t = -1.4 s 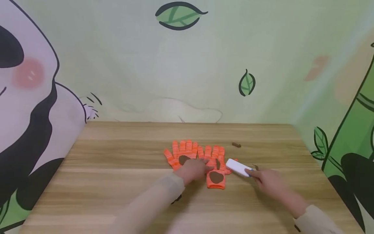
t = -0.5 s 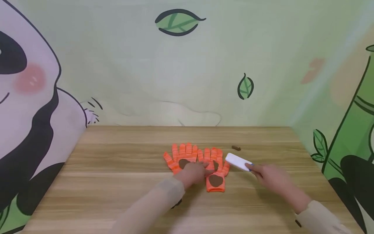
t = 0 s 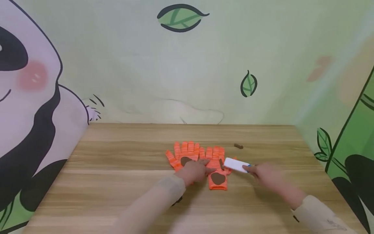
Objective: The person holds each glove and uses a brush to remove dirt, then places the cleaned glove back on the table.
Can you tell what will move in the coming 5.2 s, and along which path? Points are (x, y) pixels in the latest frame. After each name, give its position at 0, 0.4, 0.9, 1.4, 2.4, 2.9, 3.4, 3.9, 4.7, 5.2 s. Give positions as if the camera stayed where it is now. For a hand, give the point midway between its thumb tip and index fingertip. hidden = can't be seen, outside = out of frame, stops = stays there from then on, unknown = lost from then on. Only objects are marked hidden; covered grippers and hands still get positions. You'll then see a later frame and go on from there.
white brush with blue handle: (239, 166) (222, 161) (240, 161) (236, 168) (261, 157) (241, 160) (262, 153) (254, 156) (222, 171) (222, 174)
thin brown dirt piece: (221, 164) (230, 158) (241, 150) stops
left hand: (207, 166) (206, 166) (208, 166) (207, 166) (207, 165) (207, 166) (207, 165) (201, 171) (202, 176) (202, 177)
right hand: (239, 167) (226, 162) (239, 162) (237, 169) (258, 160) (241, 160) (261, 154) (255, 158) (225, 171) (224, 176)

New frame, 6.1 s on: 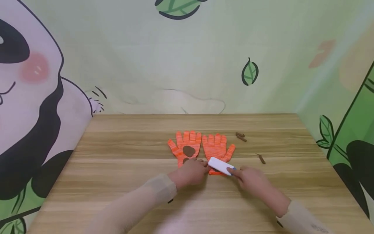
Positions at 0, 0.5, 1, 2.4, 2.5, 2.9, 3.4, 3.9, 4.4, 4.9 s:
white brush with blue handle: (223, 167) (224, 166) (224, 164) (228, 169) (233, 170) (222, 167) (225, 165) (235, 163) (238, 169) (233, 167)
right hand: (225, 169) (226, 169) (227, 169) (231, 172) (235, 172) (226, 168) (228, 167) (238, 167) (240, 169) (237, 169)

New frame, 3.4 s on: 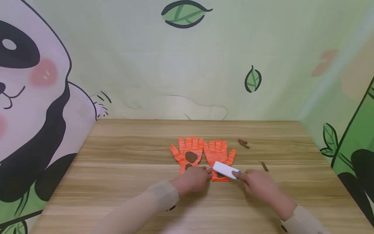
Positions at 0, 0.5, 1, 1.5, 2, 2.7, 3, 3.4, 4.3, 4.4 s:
white brush with blue handle: (227, 171) (238, 169) (240, 175) (236, 174) (229, 174) (228, 173) (241, 172) (246, 170) (230, 176) (237, 170)
right hand: (231, 173) (241, 174) (243, 175) (240, 176) (234, 175) (233, 175) (244, 176) (245, 173) (235, 175) (238, 173)

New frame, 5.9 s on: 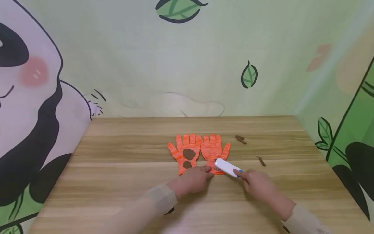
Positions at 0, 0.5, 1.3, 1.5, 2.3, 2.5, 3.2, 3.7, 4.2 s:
white brush with blue handle: (228, 168) (234, 169) (228, 163) (226, 168) (235, 169) (242, 170) (239, 168) (240, 170) (239, 163)
rounded brown dirt patch: (220, 163) (221, 164) (220, 167) (221, 167) (225, 166) (226, 165) hidden hidden (257, 169)
right hand: (231, 171) (235, 172) (231, 168) (230, 170) (237, 171) (243, 172) (240, 171) (240, 173) (240, 166)

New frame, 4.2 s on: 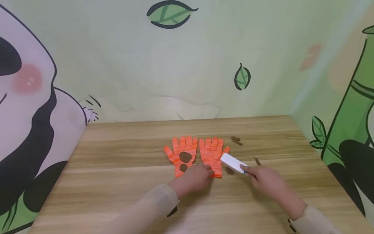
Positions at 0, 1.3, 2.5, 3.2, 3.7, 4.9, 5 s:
white brush with blue handle: (235, 164) (256, 161) (188, 152) (188, 153) (195, 154) (193, 156) (189, 157)
orange knit glove: (213, 157) (221, 159) stops
left hand: (206, 172) (218, 176) (174, 157) stops
right hand: (236, 167) (255, 165) (191, 154) (191, 157) (196, 158) (195, 160) (192, 160)

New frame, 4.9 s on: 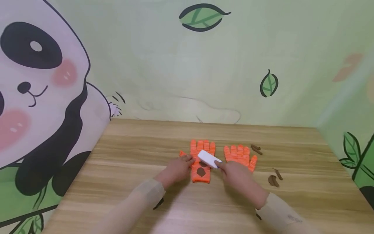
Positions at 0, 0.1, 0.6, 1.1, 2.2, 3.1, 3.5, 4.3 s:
white brush with blue handle: (210, 160) (206, 161) (210, 160) (218, 163) (219, 165) (213, 158) (227, 167) (214, 156)
right hand: (213, 164) (209, 163) (212, 164) (219, 166) (221, 166) (216, 161) (226, 167) (217, 161)

